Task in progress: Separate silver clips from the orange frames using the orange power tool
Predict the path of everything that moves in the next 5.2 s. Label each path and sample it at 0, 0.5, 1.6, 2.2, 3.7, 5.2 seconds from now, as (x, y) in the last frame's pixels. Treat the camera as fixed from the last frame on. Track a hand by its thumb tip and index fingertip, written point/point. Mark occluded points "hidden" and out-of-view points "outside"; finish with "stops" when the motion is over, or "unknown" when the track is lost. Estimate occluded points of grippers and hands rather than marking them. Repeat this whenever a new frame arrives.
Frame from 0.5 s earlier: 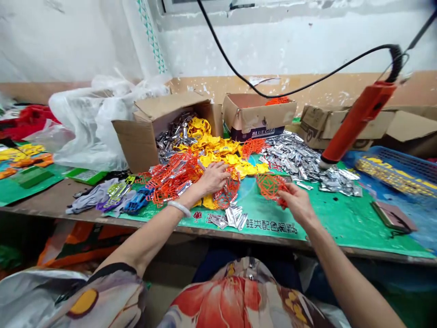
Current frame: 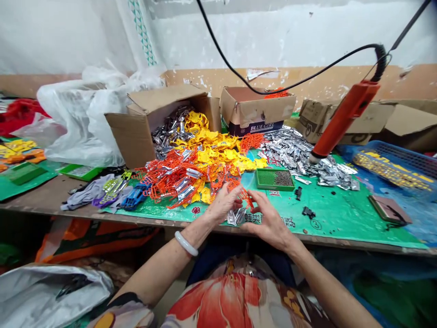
orange plastic frame: (244, 198) (232, 197) (250, 192) (250, 191) (250, 192) (266, 193)
left hand: (243, 188)/(242, 187) (226, 190)/(234, 188) (250, 199)/(256, 196) (249, 203)/(257, 194) (250, 205)/(255, 194) (251, 213)/(266, 198)
right hand: (247, 219)/(246, 195) (245, 219)/(243, 223) (259, 198)/(254, 197) (261, 197)/(260, 197) (261, 196)/(258, 194) (270, 207)/(272, 206)

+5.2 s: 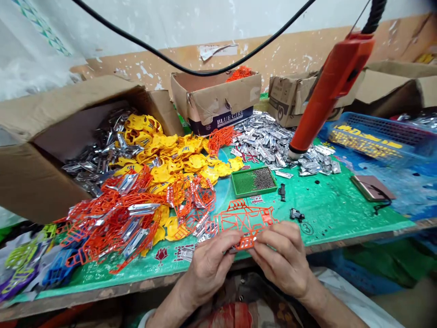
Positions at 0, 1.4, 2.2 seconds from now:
left hand: (231, 253)/(244, 238) (232, 249)/(242, 241) (230, 249)/(239, 246)
right hand: (254, 245)/(254, 249) (255, 240)/(252, 235) (256, 243)/(250, 239)

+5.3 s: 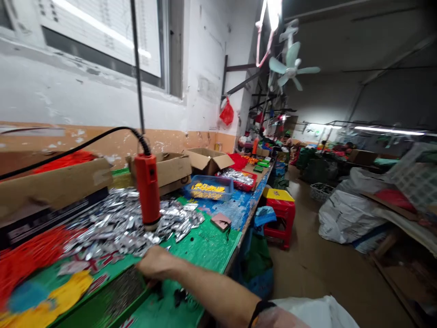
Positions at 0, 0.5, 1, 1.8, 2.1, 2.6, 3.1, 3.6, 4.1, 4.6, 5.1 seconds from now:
green screw tray: (109, 301) (115, 317) outside outside outside outside outside outside outside outside outside
orange plastic frame: hidden outside outside outside outside outside outside outside (93, 306) (52, 304) outside
silver clip: hidden outside outside outside outside outside outside outside (79, 317) (45, 319) hidden
right hand: (130, 259)/(134, 257) (133, 284)/(136, 280) (146, 282)/(143, 276) (158, 292)/(158, 292) (159, 292)/(164, 293) (163, 287)/(173, 291) (163, 290)/(175, 296) (166, 291)/(176, 299) (162, 320)/(175, 320) outside outside

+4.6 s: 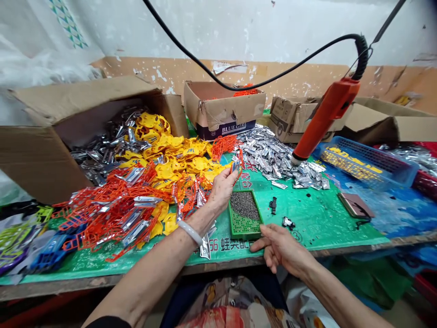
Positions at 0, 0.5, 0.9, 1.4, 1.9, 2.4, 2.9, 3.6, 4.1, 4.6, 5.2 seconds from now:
orange power screwdriver: (325, 118) (325, 118) (325, 118) (325, 118) (325, 118) (325, 118) (325, 118) (325, 118) (325, 118) (325, 118) (286, 145)
green screw tray: (244, 213) (238, 217) (242, 217) (246, 209) (256, 206) (254, 211) (251, 212) (250, 214) (251, 204) stops
orange plastic frame: (239, 162) (214, 214) (227, 228) (224, 205) (237, 188) (233, 191) (232, 193) (232, 193) (240, 189) (242, 218) (247, 243)
silver clip: (236, 167) (207, 220) (216, 235) (215, 209) (225, 190) (222, 187) (223, 188) (223, 188) (233, 187) (237, 216) (243, 240)
left hand: (240, 171)/(243, 169) (212, 224)/(220, 217) (217, 238)/(222, 224) (217, 211)/(217, 203) (224, 190)/(223, 185) (222, 186)/(223, 180) (222, 189)/(226, 184) (225, 188)/(229, 184) (236, 191)/(240, 189) (239, 223)/(241, 234) (243, 246)/(235, 256)
right hand: (259, 225)/(263, 234) (253, 233)/(260, 243) (245, 195)/(245, 195) (258, 199)/(258, 205) (272, 206)/(270, 214) (274, 210)/(272, 216) (272, 213)/(270, 219) (272, 216)/(269, 221) (273, 206)/(269, 210) unknown

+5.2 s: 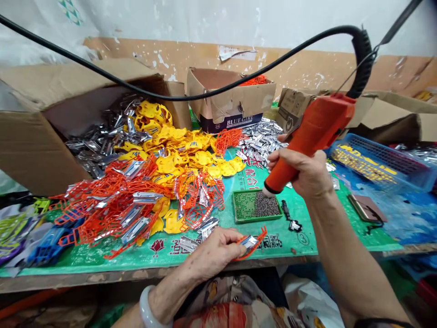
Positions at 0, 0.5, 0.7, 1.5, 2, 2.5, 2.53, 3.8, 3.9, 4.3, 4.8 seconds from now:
orange power screwdriver: (309, 141) (282, 151) (282, 150) (291, 147) (326, 166) (322, 166) (322, 166) (334, 164) (332, 147) (291, 156) (289, 157)
orange plastic frame: (253, 246) (250, 241) (250, 240) (251, 236) (249, 237) (247, 237) (247, 237) (254, 238) (254, 237) (257, 234) (260, 233)
silver clip: (249, 242) (246, 237) (247, 235) (248, 231) (252, 228) (252, 227) (251, 227) (253, 231) (252, 230) (252, 231) (256, 232)
left hand: (249, 250)/(240, 259) (246, 245)/(236, 252) (245, 244)/(235, 251) (246, 238)/(249, 248) (252, 235)/(256, 238) (249, 233)/(255, 235) (249, 233)/(255, 235) (249, 238)/(251, 234) (250, 238)/(252, 238) (251, 238)/(256, 241) (256, 239)/(249, 247)
right hand: (278, 152)/(280, 139) (255, 162)/(262, 152) (256, 162)/(262, 153) (263, 160)/(270, 143) (287, 183)/(290, 149) (280, 189)/(281, 163) (280, 189)/(280, 162) (294, 180)/(298, 146) (288, 166)/(296, 142) (262, 167)/(271, 154) (261, 169)/(267, 162)

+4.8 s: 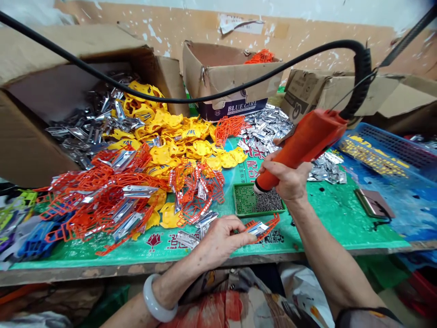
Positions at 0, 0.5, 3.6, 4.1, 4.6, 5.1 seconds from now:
orange power screwdriver: (300, 149) (318, 140) (359, 134) (353, 102) stops
orange plastic frame: (262, 230) (268, 244) (274, 244) (259, 243) (230, 225) (197, 252)
silver clip: (257, 229) (260, 238) (271, 257) hidden hidden hidden
left hand: (257, 237)/(250, 244) (252, 239)/(256, 245) (260, 261)/(262, 262) (242, 265)/(256, 260) (236, 226)/(226, 218) (179, 235)/(171, 234)
right hand: (265, 162)/(273, 154) (279, 156)/(286, 137) (309, 156)/(328, 134) (266, 236)/(256, 226) (249, 226)/(238, 221) (223, 243)/(216, 242)

